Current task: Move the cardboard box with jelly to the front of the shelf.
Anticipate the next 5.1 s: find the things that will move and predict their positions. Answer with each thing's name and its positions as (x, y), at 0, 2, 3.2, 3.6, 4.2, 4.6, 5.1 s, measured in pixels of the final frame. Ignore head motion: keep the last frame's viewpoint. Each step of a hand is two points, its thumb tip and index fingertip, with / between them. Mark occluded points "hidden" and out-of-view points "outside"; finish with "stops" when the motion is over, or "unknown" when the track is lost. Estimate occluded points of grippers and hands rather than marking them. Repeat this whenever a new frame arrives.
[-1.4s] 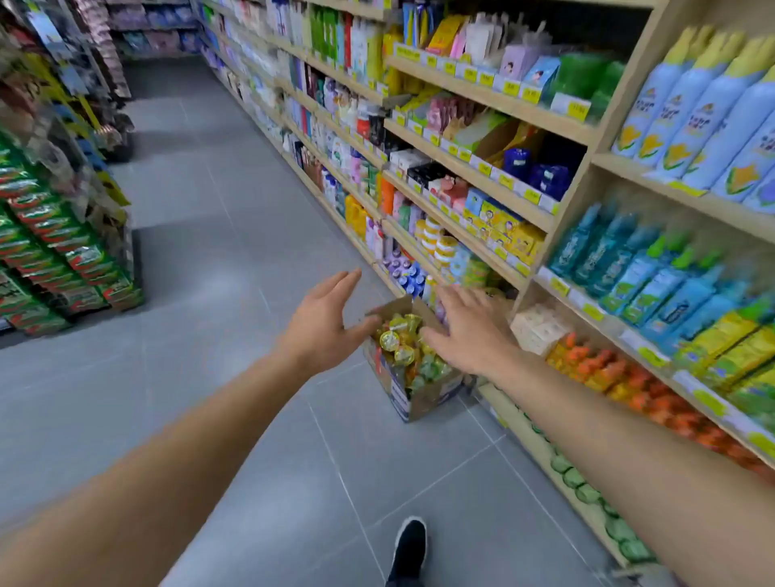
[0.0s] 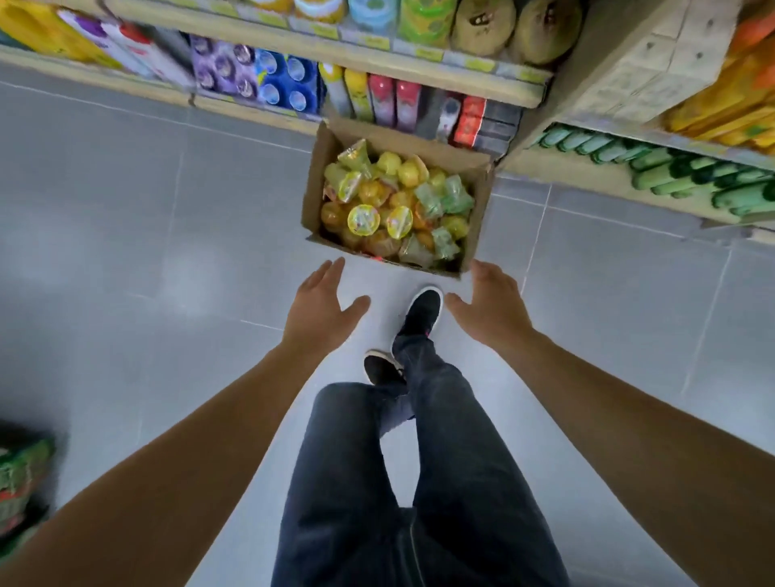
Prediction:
open cardboard box of jelly cups: (397, 200) hidden hidden (377, 233) (257, 265) (60, 262) outside
tall yellow jelly cup: (344, 183) (344, 183) hidden (306, 201) (113, 286) outside outside
tall yellow jelly cup: (397, 221) (397, 221) hidden (363, 233) (229, 282) outside outside
tall yellow jelly cup: (363, 219) (363, 219) hidden (328, 234) (175, 313) outside outside
tall yellow jelly cup: (357, 159) (357, 159) hidden (316, 178) (93, 245) outside outside
tall green jelly cup: (417, 252) (417, 252) hidden (384, 258) (279, 306) (56, 303) outside
tall green jelly cup: (429, 201) (429, 201) hidden (384, 203) (226, 224) outside outside

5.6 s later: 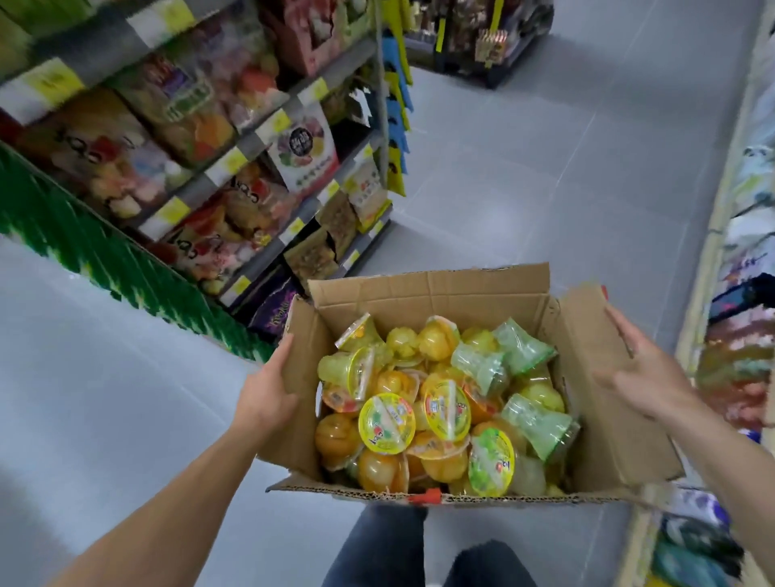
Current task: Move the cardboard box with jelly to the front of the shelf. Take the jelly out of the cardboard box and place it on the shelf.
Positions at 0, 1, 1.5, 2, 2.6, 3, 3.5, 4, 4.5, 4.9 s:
open cardboard box of jelly cups: (458, 390) (408, 246) (402, 260) (396, 276) (387, 277) stops
tall yellow jelly cup: (349, 370) (353, 256) (363, 273) (360, 290) (350, 294) (351, 291) (351, 291) (352, 299) (346, 267) (340, 185)
tall yellow jelly cup: (444, 409) (412, 238) (404, 254) (397, 272) (391, 273) (391, 272) (391, 272) (391, 277) (382, 246) (378, 163)
tall yellow jelly cup: (386, 424) (395, 279) (398, 287) (391, 301) (387, 300) stops
tall yellow jelly cup: (363, 339) (342, 264) (351, 281) (350, 292) (340, 293) stops
tall green jelly cup: (494, 462) (450, 243) (433, 254) (422, 273) (416, 268) stops
tall green jelly cup: (481, 368) (407, 228) (397, 247) (392, 261) (380, 260) stops
left hand: (296, 394)/(289, 328) (343, 291)/(311, 267) (359, 297)/(334, 284) (357, 311)/(333, 299) (353, 311)/(329, 302) (364, 298)/(343, 297) (371, 298)/(347, 289) (364, 310)/(344, 291) (357, 261)/(335, 274) (354, 175)/(319, 197)
right hand: (593, 374)/(603, 300) (454, 173)/(429, 146) (426, 203)/(403, 186) (417, 225)/(398, 210) (408, 231)/(392, 212) (412, 246)/(396, 231) (398, 276)/(382, 260) (397, 287)/(380, 268) (388, 256)/(374, 234) (385, 177)/(365, 148)

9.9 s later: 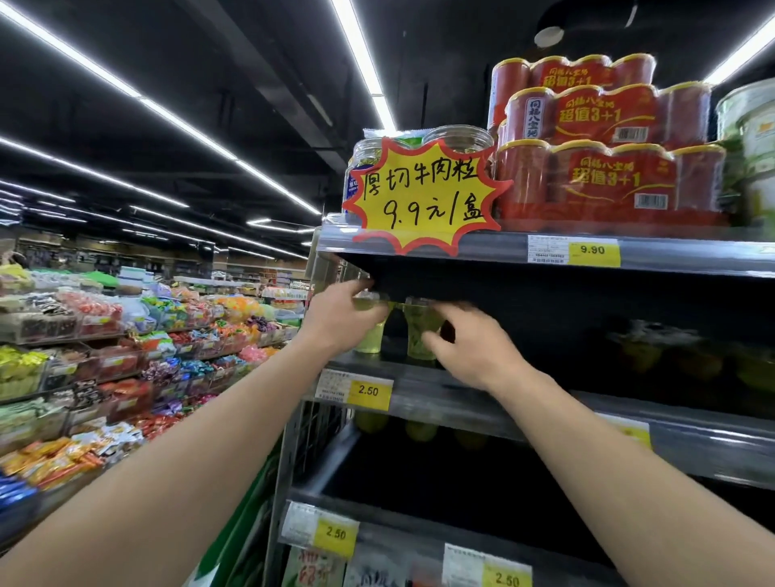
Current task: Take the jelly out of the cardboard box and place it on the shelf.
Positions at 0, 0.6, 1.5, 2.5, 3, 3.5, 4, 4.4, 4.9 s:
left hand: (387, 305)/(371, 279) outside unknown
right hand: (423, 330)/(425, 303) outside unknown

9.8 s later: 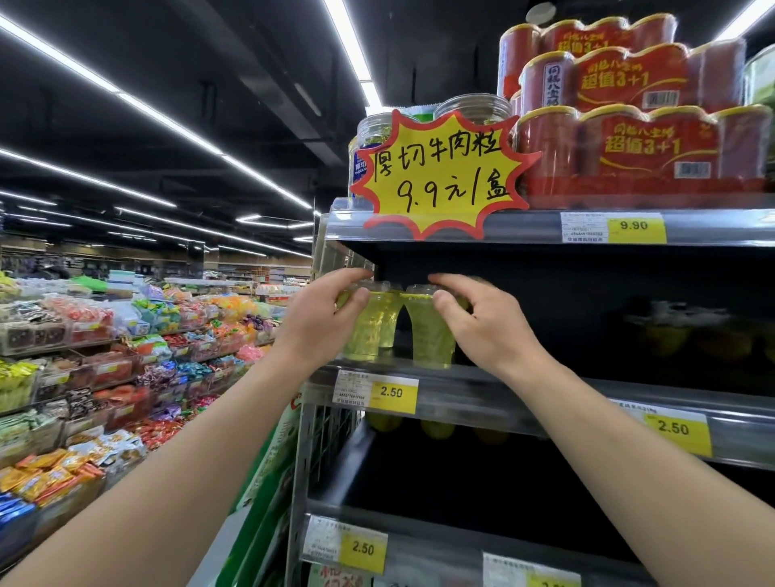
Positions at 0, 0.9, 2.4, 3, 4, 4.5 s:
left hand: (366, 290)/(366, 266) outside unknown
right hand: (437, 290)/(431, 271) outside unknown

